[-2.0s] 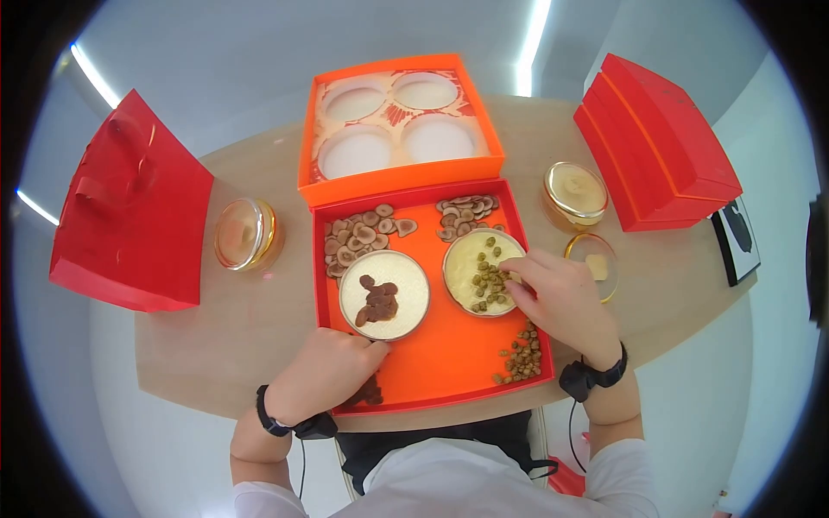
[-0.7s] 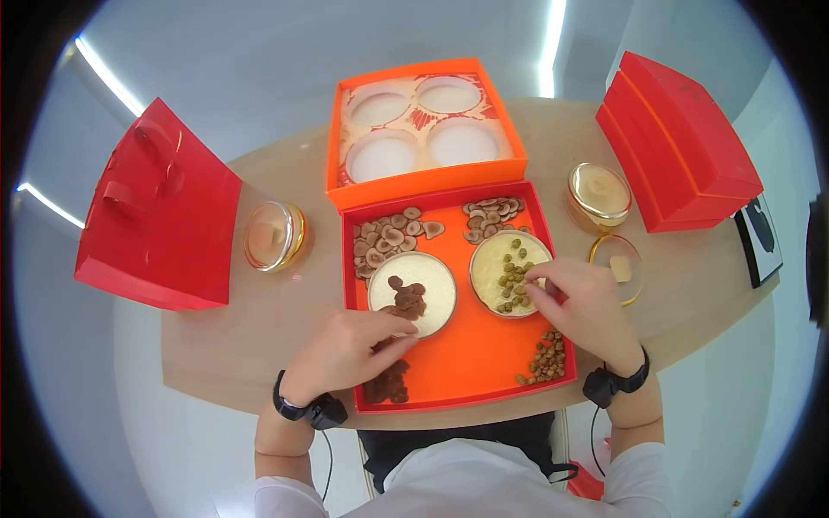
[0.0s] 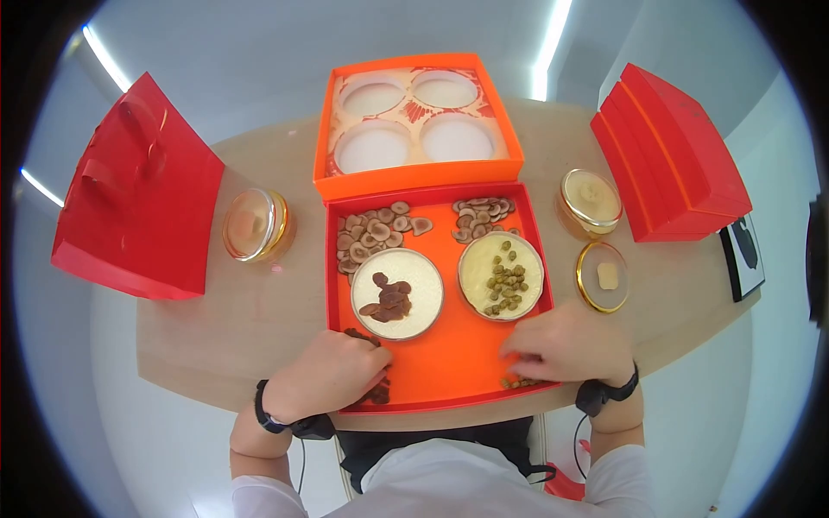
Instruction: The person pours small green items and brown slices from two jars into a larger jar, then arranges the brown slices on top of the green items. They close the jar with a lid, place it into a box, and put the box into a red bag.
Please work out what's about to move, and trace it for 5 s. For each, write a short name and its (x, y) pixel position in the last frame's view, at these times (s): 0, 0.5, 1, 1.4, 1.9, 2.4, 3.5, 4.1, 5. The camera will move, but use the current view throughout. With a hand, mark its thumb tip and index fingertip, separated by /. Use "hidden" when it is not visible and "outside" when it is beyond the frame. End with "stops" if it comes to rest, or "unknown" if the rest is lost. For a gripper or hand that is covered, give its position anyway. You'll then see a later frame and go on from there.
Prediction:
left hand: (379, 377)/(376, 366) (392, 329)/(396, 319) (396, 337)/(397, 330) (380, 390)/(379, 384) (391, 384)/(380, 381) (391, 323)/(391, 316) (382, 394)/(387, 387) (378, 397)/(378, 392) (379, 393)/(375, 389)
right hand: (516, 365)/(515, 354) (505, 377)/(505, 367) (517, 297)/(519, 284) (521, 352)/(515, 339) (515, 376)/(525, 366) (517, 374)/(522, 366) (517, 331)/(520, 319) (521, 365)/(520, 353) (516, 370)/(526, 356)

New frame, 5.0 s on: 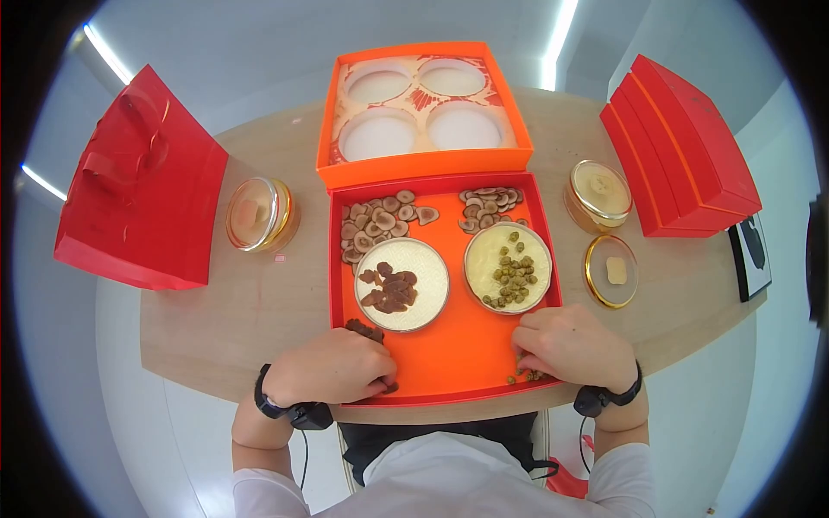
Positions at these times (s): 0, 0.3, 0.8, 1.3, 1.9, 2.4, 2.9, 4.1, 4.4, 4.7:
brown slice: hidden hidden hidden hidden hidden hidden (392, 371) (384, 315) stops
small green bud: hidden hidden (515, 311) (522, 280) hidden hidden hidden hidden hidden hidden
small green bud: hidden hidden hidden hidden hidden hidden hidden hidden (511, 336) (529, 270)
left hand: (382, 386)/(378, 382) (385, 389)/(384, 387) (395, 375)/(391, 371) (385, 313)/(382, 306) (384, 378)/(385, 372) (386, 378)/(382, 372) (389, 375)/(380, 373) (389, 377)/(391, 371) (383, 381)/(383, 374) (383, 379)/(381, 373)
right hand: (521, 365)/(533, 350) (520, 367)/(533, 352) (518, 323)/(520, 308) (529, 293)/(529, 279) (527, 365)/(529, 353) (528, 368)/(530, 357) (524, 365)/(531, 355) (524, 375)/(526, 368) (518, 343)/(521, 334) (536, 281)/(538, 270)

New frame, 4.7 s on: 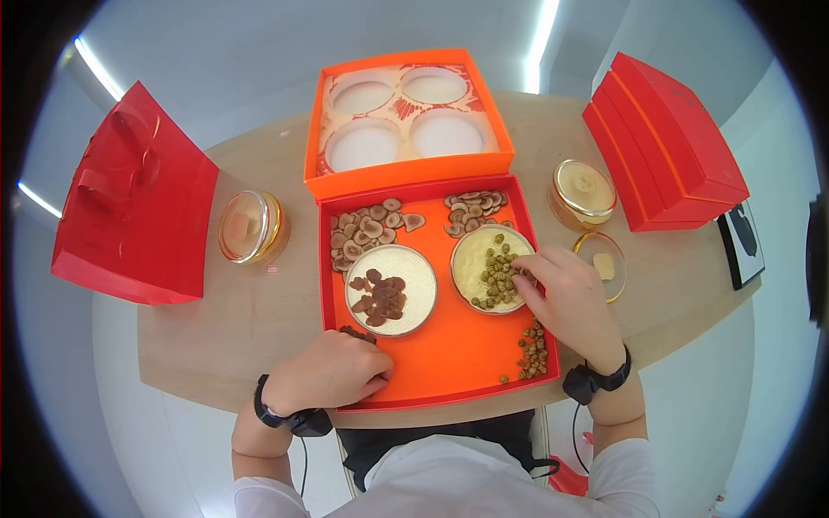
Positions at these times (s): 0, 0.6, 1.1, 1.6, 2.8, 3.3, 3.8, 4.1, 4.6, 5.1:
brown slice: hidden (384, 372) (386, 373) (400, 320) stops
left hand: (377, 383)/(375, 378) (379, 379)/(376, 374) (383, 380)/(379, 375) (382, 318)/(375, 312) (383, 372)/(377, 365) (374, 315)/(370, 303) (371, 360)/(361, 350) (376, 361)/(361, 355) (375, 355)/(357, 357) (382, 325)/(376, 319)
right hand: (521, 280)/(523, 270) (507, 374)/(504, 368) (509, 381)/(508, 375) (518, 280)/(522, 274) (520, 349)/(528, 342) (523, 282)/(524, 270) (530, 337)/(539, 321) stops

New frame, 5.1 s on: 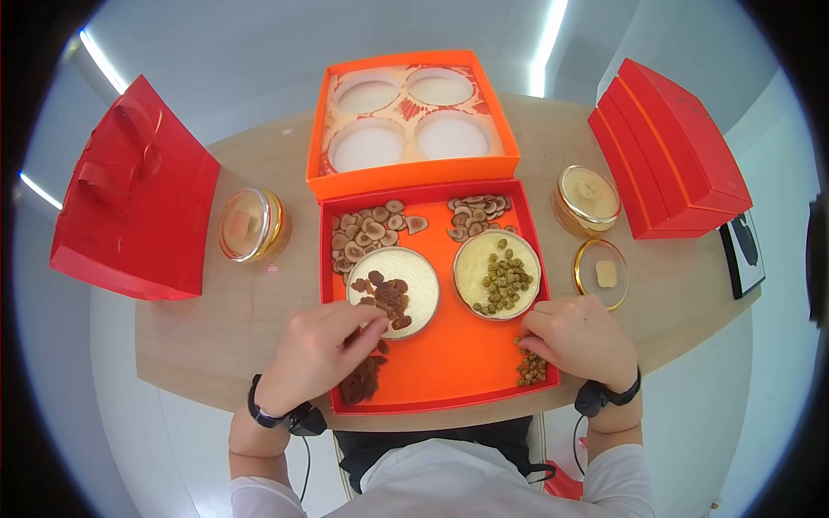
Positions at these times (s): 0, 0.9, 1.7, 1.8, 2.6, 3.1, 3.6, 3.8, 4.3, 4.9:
left hand: (383, 329)/(377, 322) (371, 374)/(379, 361) (381, 369)/(370, 363) (384, 372)/(381, 363) (381, 372)/(383, 353) (376, 377)/(370, 368) (384, 380)/(378, 370) (386, 348)/(382, 337) (380, 325)/(377, 310) (381, 374)/(373, 365)
right hand: (528, 345)/(539, 333) (522, 354)/(523, 342) (517, 349)/(524, 341) (514, 330)/(520, 322) (526, 352)/(534, 344) (530, 347)/(540, 342) (522, 294)/(527, 285) (521, 299)/(524, 289) (525, 347)/(528, 340) (536, 349)/(544, 348)

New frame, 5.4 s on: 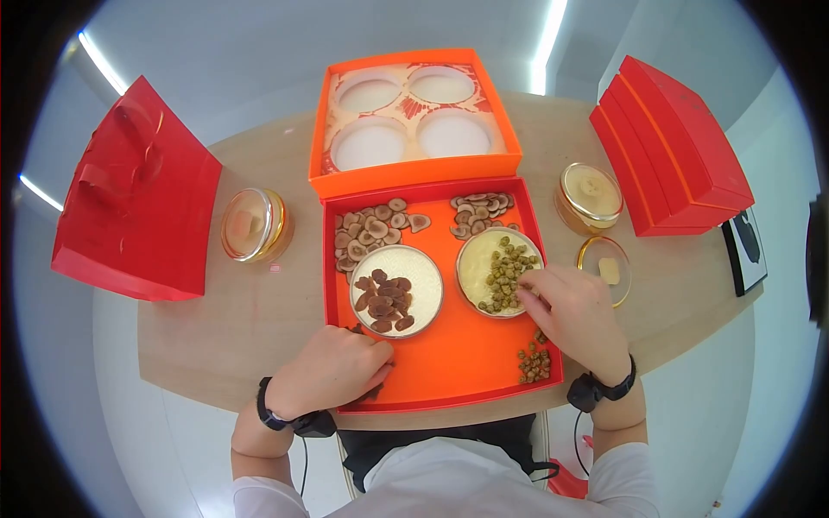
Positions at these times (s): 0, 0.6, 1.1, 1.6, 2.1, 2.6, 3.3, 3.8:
left hand: (384, 370)/(375, 364) (383, 323)/(379, 316) (374, 375)/(372, 360) (370, 374)/(357, 367) (358, 370)/(352, 360) (379, 376)/(373, 367) (388, 327)/(382, 318) (386, 371)/(383, 362)
right hand: (522, 297)/(528, 286) (528, 358)/(540, 352) (524, 353)/(531, 348) (527, 293)/(530, 285) (529, 364)/(534, 354) (526, 366)/(535, 359) (522, 359)/(531, 353) (520, 342)/(526, 337)

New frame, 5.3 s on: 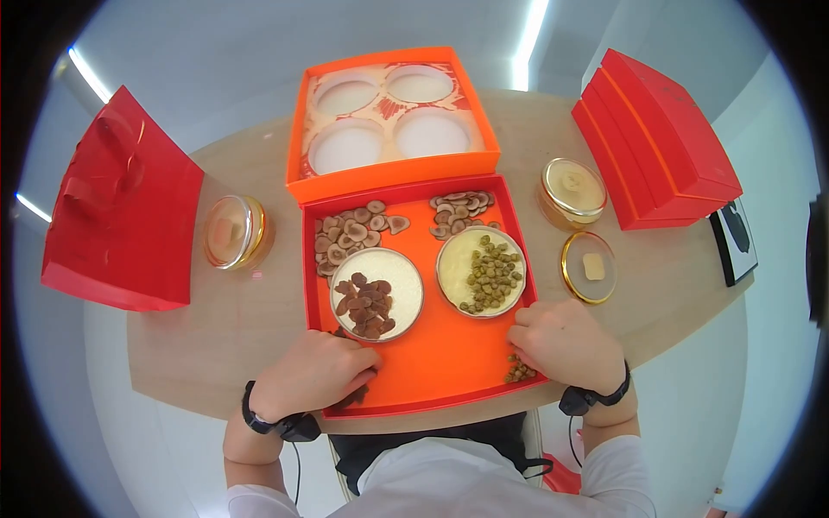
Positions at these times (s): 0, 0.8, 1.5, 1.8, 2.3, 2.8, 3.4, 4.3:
small green bud: hidden hidden hidden hidden (497, 327) (505, 277) hidden hidden
left hand: (366, 378)/(366, 370) (371, 374)/(363, 370) (365, 376)/(353, 372) (364, 378)/(353, 375) (363, 324)/(359, 315) (357, 359)/(356, 349) (355, 374)/(348, 363) (355, 374)/(348, 367)
right hand: (526, 345)/(530, 345) (510, 292)/(511, 277) (528, 348)/(534, 337) (527, 340)/(534, 336) (504, 331)/(511, 324) (513, 285)/(518, 279) (521, 362)/(522, 354) (510, 291)/(513, 280)

